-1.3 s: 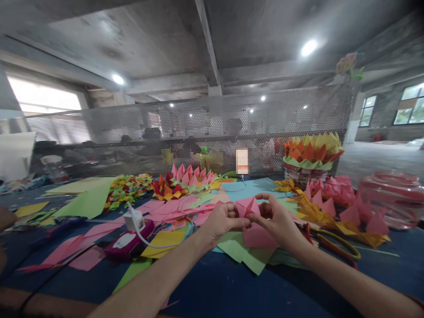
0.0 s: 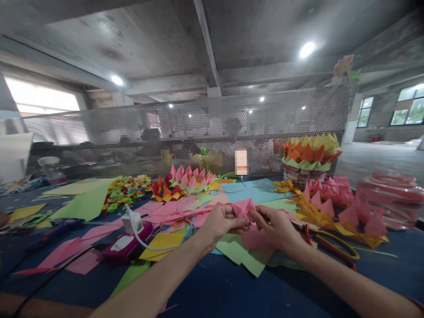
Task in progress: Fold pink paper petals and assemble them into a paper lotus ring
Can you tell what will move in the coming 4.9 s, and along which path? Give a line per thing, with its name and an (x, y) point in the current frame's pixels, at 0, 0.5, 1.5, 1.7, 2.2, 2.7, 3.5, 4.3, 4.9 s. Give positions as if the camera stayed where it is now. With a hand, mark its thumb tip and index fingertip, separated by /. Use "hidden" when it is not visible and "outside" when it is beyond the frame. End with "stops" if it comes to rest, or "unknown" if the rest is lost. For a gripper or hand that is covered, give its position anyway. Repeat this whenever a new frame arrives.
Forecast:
left hand: (251, 220)/(248, 218) (250, 219)/(247, 217) (252, 220)/(246, 227) (252, 221)/(247, 227) (250, 217)/(241, 226) (243, 209)/(242, 212) (246, 218)/(244, 219) (247, 222)/(247, 217) (248, 224)/(248, 221)
right hand: (252, 212)/(259, 225) (251, 213)/(260, 227) (249, 217)/(256, 228) (249, 217)/(252, 228) (250, 214)/(254, 225) (247, 221)/(253, 232) (255, 212)/(258, 200) (251, 218)/(249, 219) (252, 219)/(247, 219)

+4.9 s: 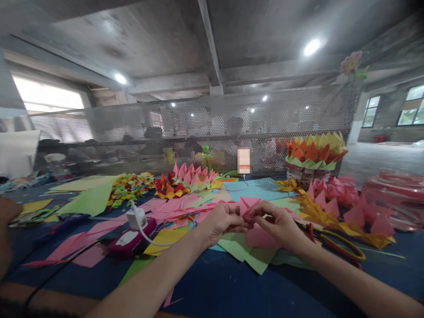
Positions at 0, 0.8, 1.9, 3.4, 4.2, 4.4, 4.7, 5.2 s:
left hand: (252, 222)/(252, 219) (251, 227)/(252, 219) (253, 218)/(251, 217) (248, 218)/(242, 208) (247, 207)/(241, 212) (247, 207)/(240, 213) (249, 213)/(247, 213) (250, 217)/(250, 219)
right hand: (256, 217)/(250, 217) (261, 223)/(253, 225) (251, 214)/(256, 198) (257, 207)/(253, 202) (256, 211)/(259, 199) (253, 216)/(250, 211) (254, 216)/(252, 217) (254, 214)/(250, 213)

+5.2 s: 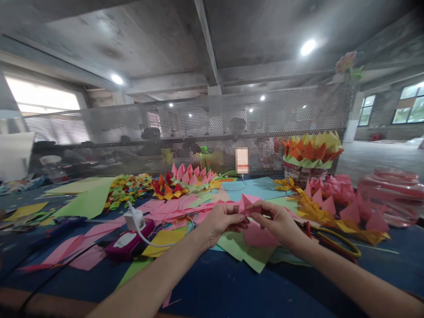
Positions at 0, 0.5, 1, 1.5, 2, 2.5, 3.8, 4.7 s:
right hand: (252, 214)/(248, 212) (253, 212)/(246, 211) (254, 213)/(248, 213) (255, 212)/(250, 212) (256, 214)/(248, 212) (257, 218)/(248, 219) (251, 212)/(253, 197) (252, 212)/(254, 195)

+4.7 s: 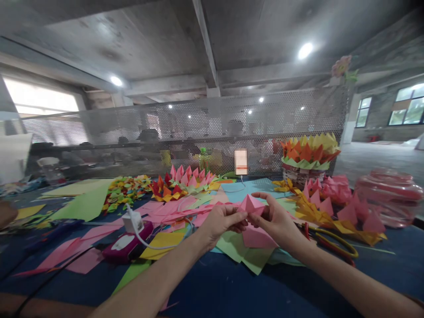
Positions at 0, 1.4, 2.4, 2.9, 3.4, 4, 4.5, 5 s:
right hand: (250, 213)/(253, 196) (251, 215)/(250, 212) (250, 213)/(254, 208) (250, 215)/(248, 212) (250, 216)/(249, 217) (250, 214)/(247, 213) (254, 215)/(246, 214) (255, 218)/(245, 216)

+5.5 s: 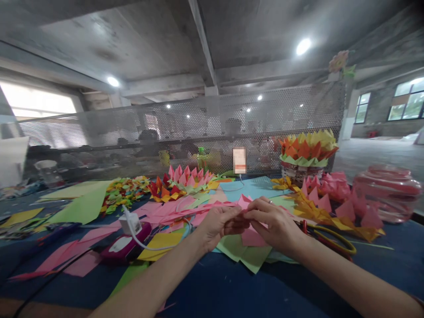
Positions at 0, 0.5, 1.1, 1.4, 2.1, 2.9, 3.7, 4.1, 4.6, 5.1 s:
left hand: (242, 208)/(247, 217) (241, 206)/(243, 213) (245, 210)/(245, 219) (246, 211)/(246, 220) (243, 210)/(244, 217) (244, 208)/(239, 213) (246, 214)/(245, 216) (246, 218)/(242, 219) (244, 214)/(242, 219) (244, 219)/(246, 215)
right hand: (252, 218)/(243, 220) (256, 210)/(249, 208) (245, 213)/(254, 226) (246, 214)/(252, 227) (245, 214)/(254, 226) (252, 204)/(249, 202) (249, 212)/(250, 195) (250, 213)/(247, 202) (251, 210)/(245, 208) (250, 215)/(248, 216)

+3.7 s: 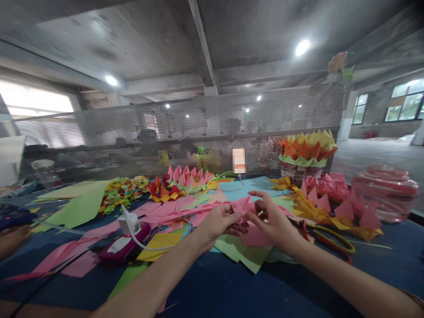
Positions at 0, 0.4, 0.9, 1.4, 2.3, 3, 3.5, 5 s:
right hand: (249, 212)/(250, 195) (251, 213)/(247, 202) (252, 210)/(245, 208) (250, 215)/(248, 216) (250, 212)/(244, 211) (252, 214)/(241, 210) (253, 215)/(243, 214) (247, 209)/(252, 220)

